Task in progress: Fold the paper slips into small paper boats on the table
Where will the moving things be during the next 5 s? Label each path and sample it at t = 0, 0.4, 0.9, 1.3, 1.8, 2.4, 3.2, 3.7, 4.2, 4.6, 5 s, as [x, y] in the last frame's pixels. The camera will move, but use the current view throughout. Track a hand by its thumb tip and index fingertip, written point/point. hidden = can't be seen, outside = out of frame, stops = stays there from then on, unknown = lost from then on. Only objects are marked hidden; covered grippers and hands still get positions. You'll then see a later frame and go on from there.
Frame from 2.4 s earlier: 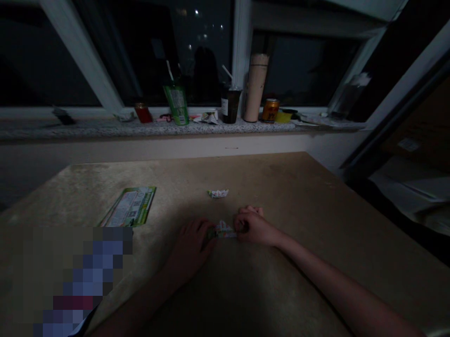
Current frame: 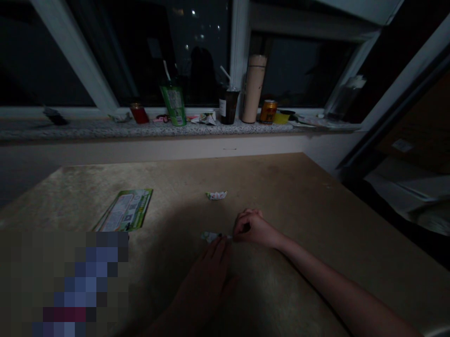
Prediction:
folded green and white paper slip: [216, 237] [215, 238] [216, 237] [216, 237] [215, 237] [215, 237] [216, 237] [216, 234] [216, 232] [224, 232] [224, 235]
left hand: [234, 276]/[233, 245] [234, 277]/[235, 245] [234, 276]/[236, 246] [235, 277]/[235, 244] [240, 276]/[236, 242] [238, 275]/[236, 242] [238, 279]/[235, 244] [239, 282]/[236, 245] [234, 279]/[239, 247] [221, 263]/[231, 252] [214, 255]/[214, 255]
right hand: [233, 239]/[236, 239] [233, 239]/[236, 237] [236, 237]/[236, 237] [239, 235]/[238, 235] [240, 233]/[239, 228] [235, 236]/[236, 234] [237, 236]/[236, 233] [236, 228]/[233, 230] [234, 238]/[216, 231] [241, 235]/[224, 228] [238, 241]/[233, 239]

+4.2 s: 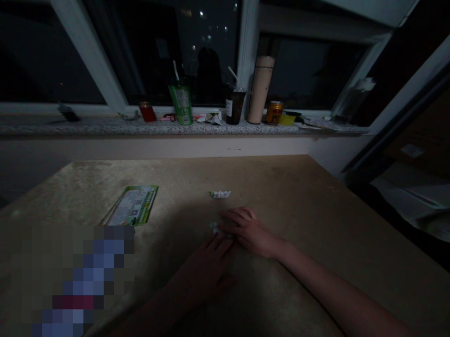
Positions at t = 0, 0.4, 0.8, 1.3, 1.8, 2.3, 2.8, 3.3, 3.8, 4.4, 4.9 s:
folded green and white paper slip: [219, 230] [227, 230] [227, 233] [230, 230] stops
left hand: [236, 277]/[242, 246] [224, 260]/[234, 251] [217, 253]/[217, 252] [223, 253]/[232, 233] [208, 252]/[230, 239] [213, 245]/[232, 240] [220, 250]/[234, 238] [226, 257]/[236, 237] [231, 272]/[236, 237] [237, 276]/[240, 238] [243, 273]/[238, 233]
right hand: [236, 237]/[219, 229] [244, 234]/[227, 227] [241, 239]/[236, 238] [234, 245]/[233, 239] [236, 245]/[231, 241] [239, 239]/[235, 232] [238, 233]/[243, 234] [238, 232]/[239, 235] [241, 240]/[241, 241] [243, 240]/[236, 232] [241, 242]/[236, 235]

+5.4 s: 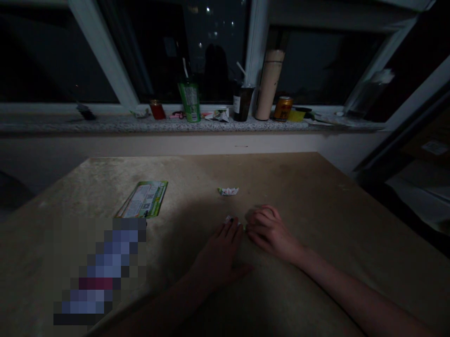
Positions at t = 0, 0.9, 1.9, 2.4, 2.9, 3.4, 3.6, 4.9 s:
left hand: [252, 270]/[243, 229] [251, 269]/[243, 229] [231, 233]/[232, 223] [233, 230]/[239, 220] [227, 228]/[233, 214] [226, 227]/[235, 218] [228, 226]/[236, 218] [234, 230]/[237, 226]
right hand: [249, 234]/[245, 232] [251, 235]/[249, 234] [245, 232]/[242, 231] [236, 233]/[237, 223] [239, 230]/[237, 219] [241, 229]/[232, 223] [242, 227]/[233, 221] [236, 240]/[240, 240]

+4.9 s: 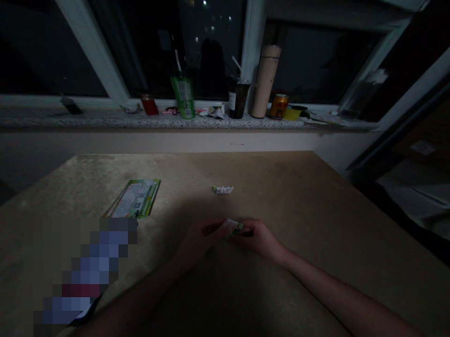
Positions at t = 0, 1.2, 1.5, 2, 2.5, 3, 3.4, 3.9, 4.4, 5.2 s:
folded green and white paper slip: [233, 227] [235, 229] [234, 229] [232, 228] [228, 229] [229, 228] [228, 230] [228, 231] [226, 231] [225, 233]
left hand: [228, 229]/[231, 225] [227, 232]/[228, 239] [228, 231]/[230, 237] [225, 224]/[229, 229] [226, 228]/[229, 226] [224, 234]/[229, 223] [225, 237]/[231, 228] [225, 238]/[230, 224] [224, 240]/[229, 222] [228, 247]/[229, 220]
right hand: [230, 240]/[234, 240] [232, 242]/[234, 238] [236, 227]/[239, 236] [237, 225]/[237, 233] [234, 230]/[242, 237] [233, 233]/[227, 223] [233, 235]/[225, 222] [232, 236]/[226, 220] [233, 236]/[227, 226] [233, 236]/[225, 231]

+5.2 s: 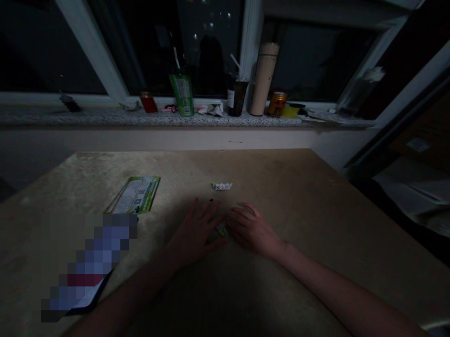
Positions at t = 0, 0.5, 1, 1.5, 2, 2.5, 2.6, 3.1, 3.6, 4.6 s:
left hand: [226, 241]/[227, 216] [214, 228]/[223, 223] [216, 231]/[219, 227] [219, 228]/[223, 225] [218, 228]/[223, 225] [221, 232]/[223, 227] [223, 233]/[225, 227] [220, 229]/[223, 229] [224, 225]/[222, 222] [220, 222]/[215, 224]
right hand: [231, 231]/[224, 226] [231, 233]/[225, 229] [231, 234]/[231, 230] [229, 234]/[229, 230] [228, 233]/[228, 231] [230, 229]/[230, 230] [231, 228]/[231, 230] [230, 232]/[227, 230] [231, 223]/[234, 224] [231, 219]/[236, 225]

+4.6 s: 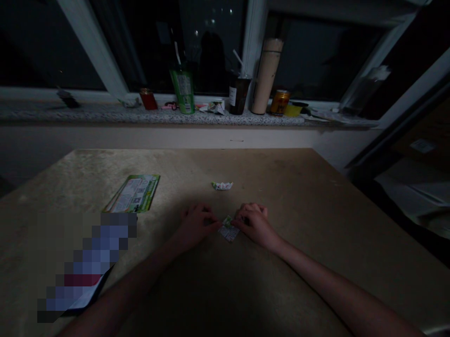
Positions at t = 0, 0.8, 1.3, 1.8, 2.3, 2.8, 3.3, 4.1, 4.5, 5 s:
left hand: [221, 222]/[215, 224] [219, 220]/[217, 220] [243, 272]/[236, 237] [246, 277]/[235, 234] [244, 270]/[236, 228] [244, 269]/[237, 226] [243, 272]/[237, 226] [242, 272]/[237, 227] [242, 271]/[237, 227] [235, 263]/[232, 229]
right hand: [232, 219]/[237, 225] [237, 220]/[235, 223] [235, 220]/[235, 222] [234, 220]/[236, 221] [240, 224]/[244, 227] [241, 223]/[242, 227] [244, 223]/[242, 228] [244, 232]/[235, 229] [238, 237]/[233, 234] [237, 237]/[230, 230]

